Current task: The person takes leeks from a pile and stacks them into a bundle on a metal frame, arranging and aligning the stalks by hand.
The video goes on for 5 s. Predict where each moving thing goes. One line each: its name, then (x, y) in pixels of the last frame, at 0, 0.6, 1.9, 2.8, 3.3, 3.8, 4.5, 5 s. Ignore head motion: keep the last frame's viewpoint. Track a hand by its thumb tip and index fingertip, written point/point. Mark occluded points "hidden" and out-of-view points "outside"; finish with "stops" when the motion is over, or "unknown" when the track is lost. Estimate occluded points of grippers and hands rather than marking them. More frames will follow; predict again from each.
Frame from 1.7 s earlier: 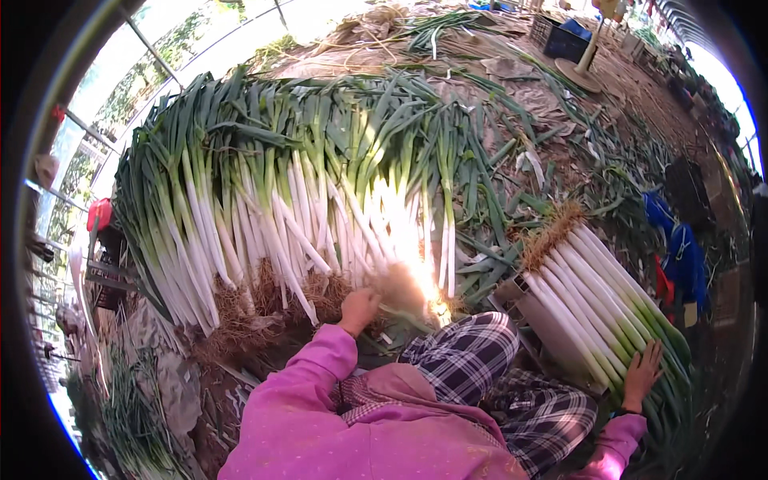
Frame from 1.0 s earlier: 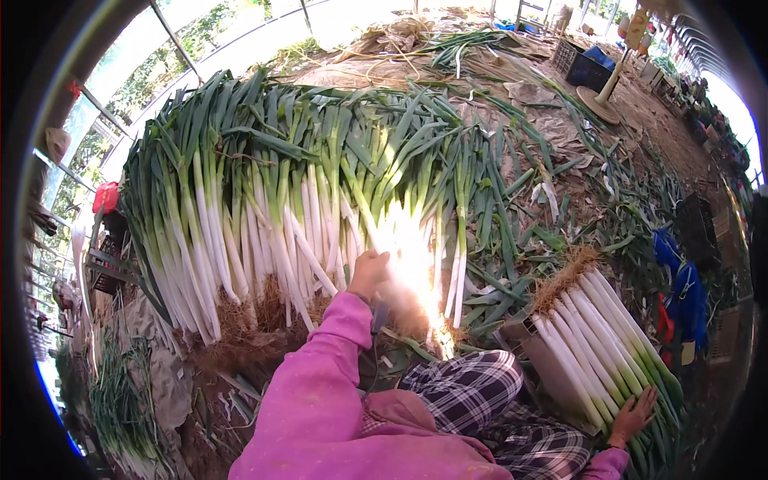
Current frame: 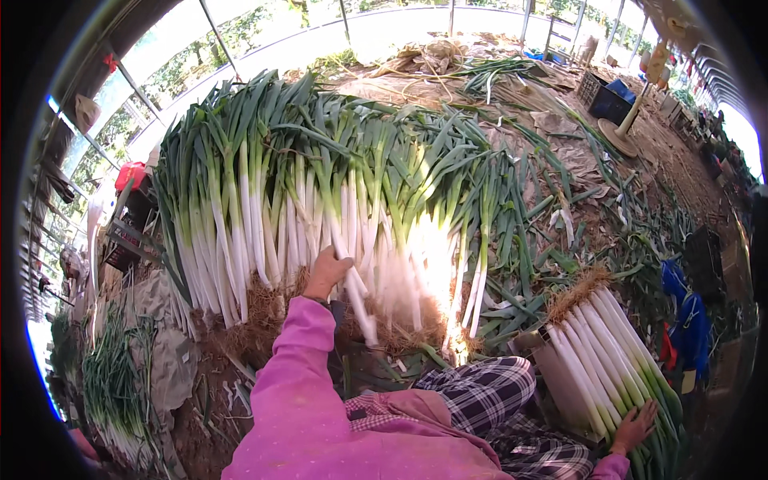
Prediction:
long leek with roots: (336, 238) (559, 239) (634, 386) (626, 374) (626, 374) hidden hidden hidden
left hand: (349, 262)/(339, 251) (589, 213)/(583, 201) (635, 392)/(642, 384) (576, 291)/(584, 288) (578, 304)/(577, 304) (376, 245)/(371, 237) (367, 234)/(367, 234) (437, 276)/(437, 270)

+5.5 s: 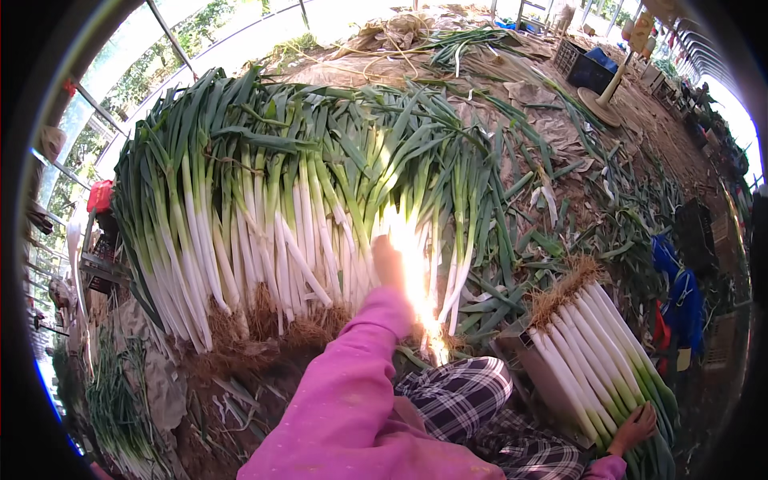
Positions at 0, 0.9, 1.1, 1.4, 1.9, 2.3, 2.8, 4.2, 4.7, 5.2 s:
long curved leek: (386, 230) (398, 207) (465, 218) (646, 238) (654, 349) (630, 372) (631, 379) hidden hidden hidden
thin leek: hidden (348, 213) (348, 213) hidden hidden hidden hidden (355, 232) (401, 235) (525, 147)
left hand: (404, 250)/(389, 238) (387, 194)/(392, 194) (459, 205)/(461, 208) (653, 219)/(644, 225) (656, 348)/(662, 349) (631, 371)/(639, 369) (621, 356)/(621, 349) (363, 246)/(353, 243) (441, 281)/(437, 278) (540, 169)/(541, 166)

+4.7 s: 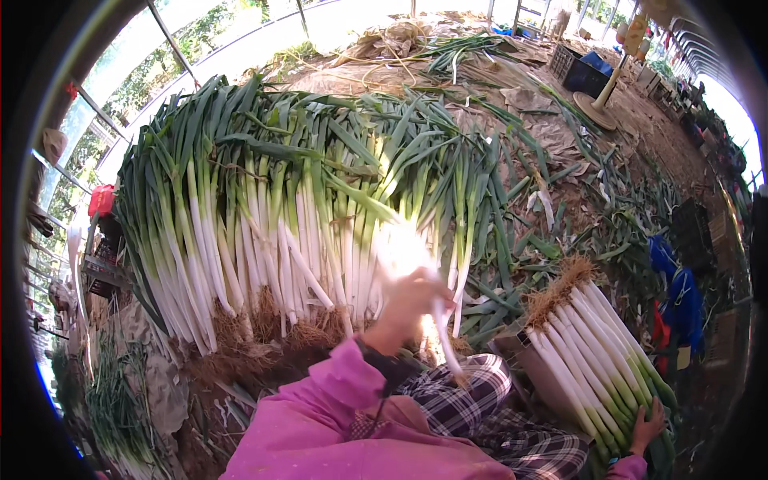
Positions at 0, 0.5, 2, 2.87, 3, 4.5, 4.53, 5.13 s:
thin leek: (406, 240) (521, 154) (479, 216) (479, 216) (479, 216) (479, 216) (479, 216) hidden
slender leek with roots: hidden hidden (390, 256) (482, 232) (474, 230) (455, 231) stops
thick leafy leek: hidden hidden hidden hidden hidden (425, 232) (428, 232) (490, 240)
left hand: (443, 283)/(440, 281) (537, 176)/(538, 174) (393, 283)/(389, 275) (480, 248)/(481, 234) (480, 248)/(479, 238) (423, 266)/(419, 249) (425, 266)/(422, 247) (477, 255)/(483, 245)

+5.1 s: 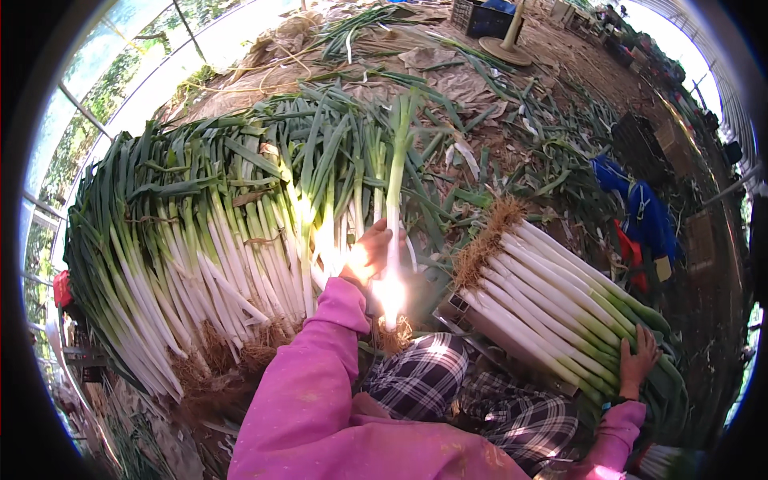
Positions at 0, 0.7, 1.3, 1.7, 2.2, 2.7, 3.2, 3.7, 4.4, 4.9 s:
thick leafy leek: (394, 210) (495, 153) (620, 309) (609, 303) (600, 301) (600, 301) hidden hidden hidden hidden
left hand: (388, 228)/(395, 216) (496, 154)/(492, 153) (618, 312)/(623, 301) (600, 302)/(608, 296) (546, 246)/(548, 235) (517, 256)/(514, 230) (518, 258)/(513, 229) (513, 258)/(511, 231) (516, 251)/(512, 223) (499, 257)/(498, 256)
right hand: (626, 341)/(640, 324) (618, 337)/(634, 322) (613, 343)/(630, 328) (617, 346)/(633, 330) (620, 324)/(625, 311) (618, 325)/(624, 312) (533, 264)/(542, 242) (519, 267)/(531, 246) (605, 334)/(621, 312) (608, 329)/(625, 303)

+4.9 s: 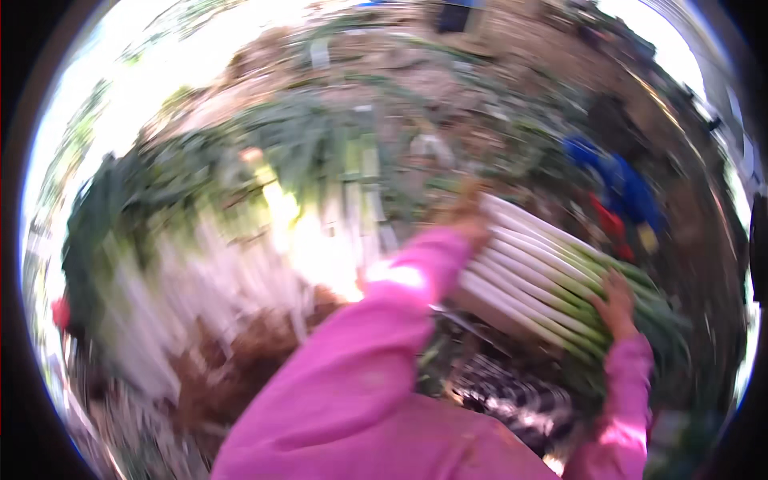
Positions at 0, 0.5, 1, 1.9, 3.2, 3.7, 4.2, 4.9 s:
long leek with roots: hidden (280, 248) (278, 237) (738, 154) (599, 257) (596, 256) (586, 253) (583, 250)
left hand: (479, 238)/(478, 238) (299, 269)/(293, 266) (286, 242)/(279, 243) (684, 38)/(675, 26) (580, 258)/(591, 251) (538, 236)/(543, 228) (515, 226)/(516, 206) unknown

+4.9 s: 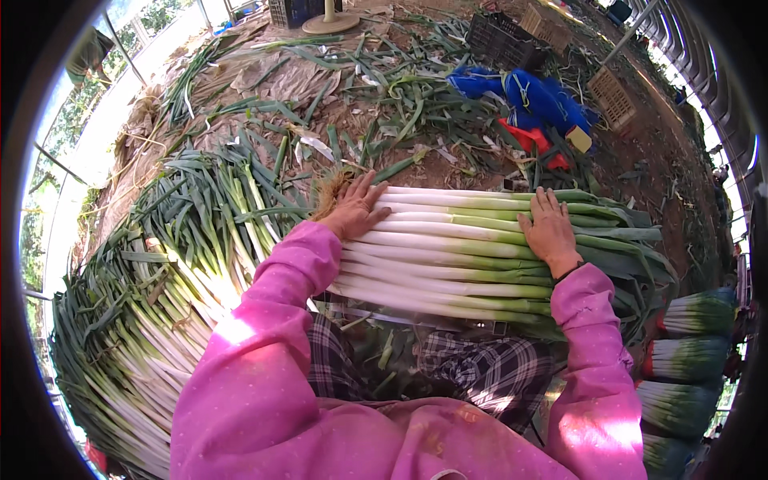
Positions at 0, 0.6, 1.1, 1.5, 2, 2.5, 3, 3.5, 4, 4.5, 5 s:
right hand: (520, 215)/(537, 192) (516, 219)/(533, 189) (446, 215)/(451, 181) (395, 228)/(404, 198) (458, 246)/(471, 210) unknown

